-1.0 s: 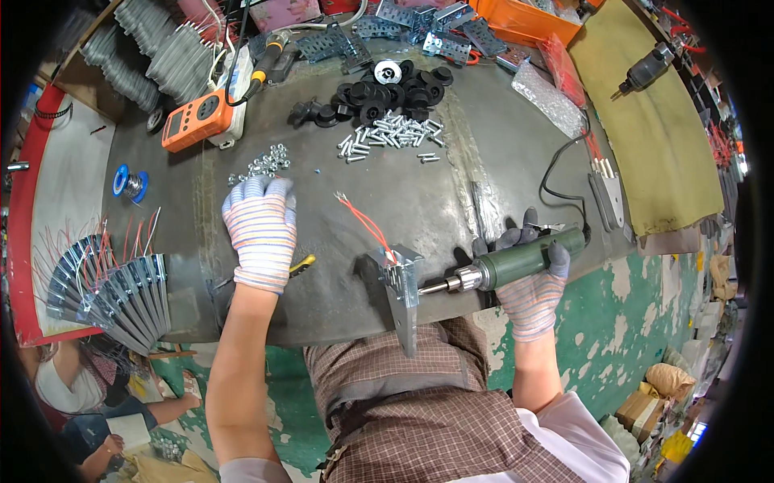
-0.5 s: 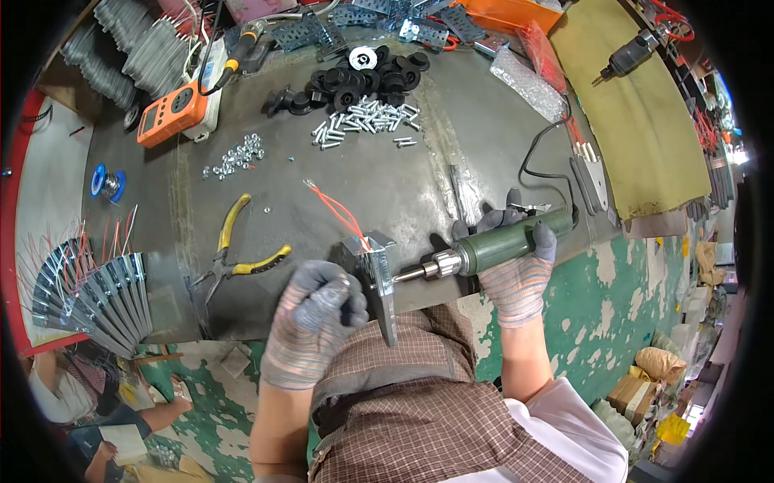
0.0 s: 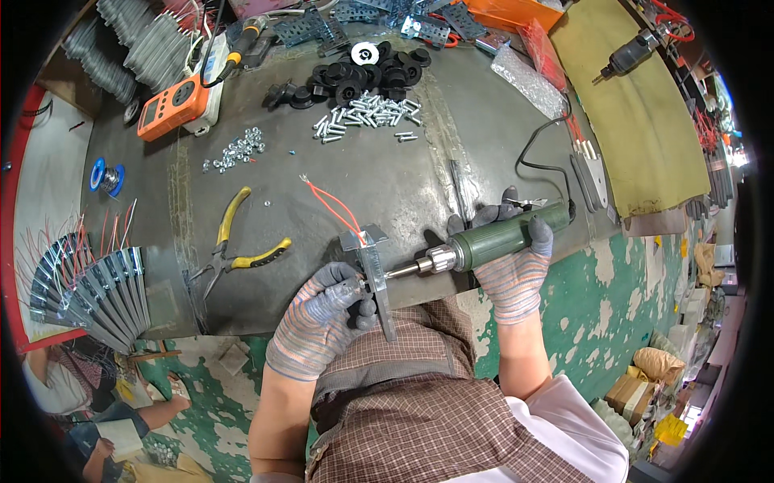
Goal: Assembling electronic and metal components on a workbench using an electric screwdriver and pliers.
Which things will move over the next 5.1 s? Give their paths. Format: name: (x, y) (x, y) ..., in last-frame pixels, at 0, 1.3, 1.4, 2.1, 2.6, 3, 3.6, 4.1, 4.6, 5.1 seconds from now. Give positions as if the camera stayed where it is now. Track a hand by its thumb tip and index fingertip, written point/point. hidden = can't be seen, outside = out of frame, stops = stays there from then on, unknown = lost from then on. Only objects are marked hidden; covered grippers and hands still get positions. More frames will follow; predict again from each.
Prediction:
green electric screwdriver: (491, 242) (493, 240) (488, 239) (491, 240) (502, 243) (500, 250) (547, 237) (485, 214) (476, 203) (503, 207)
yellow-handled pliers: (230, 250) (240, 219) (206, 240) (314, 298) (340, 324) (220, 268) stops
metal bracket assembly with red wires: (374, 273) (374, 272) (374, 272) (370, 274) (376, 286) (379, 291) (369, 296) (337, 278) (337, 276) (340, 301)
left hand: (348, 285)/(352, 276) (269, 222)/(243, 206) (247, 238)/(229, 210) (315, 380)/(324, 291) (346, 403)/(326, 298) (260, 268)/(218, 239) (348, 299)/(314, 278) (328, 292)/(310, 271) (333, 292)/(313, 265) (346, 322)/(331, 307)
right hand: (540, 222)/(518, 192) (537, 216)/(515, 188) (538, 218)/(514, 188) (538, 223)/(519, 193) (555, 243)/(546, 185) (560, 239)/(540, 190) (595, 215)/(544, 168) (545, 179)/(501, 153) (510, 175)/(488, 140) (572, 192)/(524, 137)

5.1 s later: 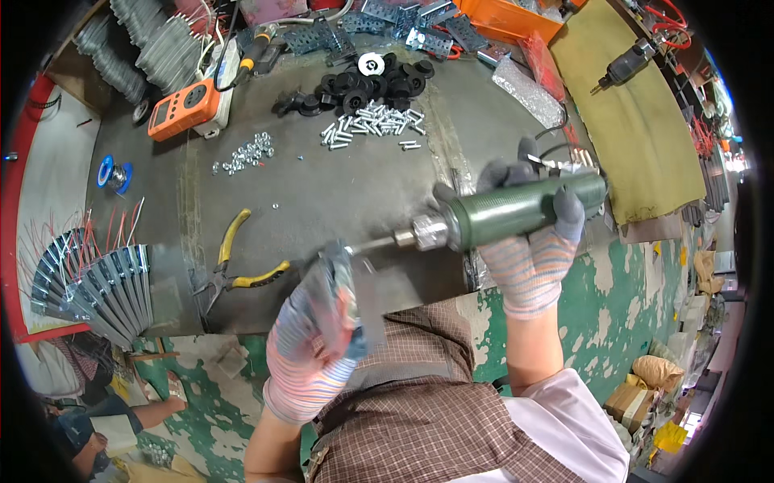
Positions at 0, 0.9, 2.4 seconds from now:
green electric screwdriver: (502, 213) (503, 242) (492, 240)
metal bracket assembly with red wires: (345, 302) (380, 273) (373, 273)
left hand: (350, 322)/(336, 306) (264, 168)/(261, 149) (356, 280)/(360, 273)
right hand: (567, 197)/(522, 147) (547, 223)/(515, 191) (534, 225)/(521, 194)

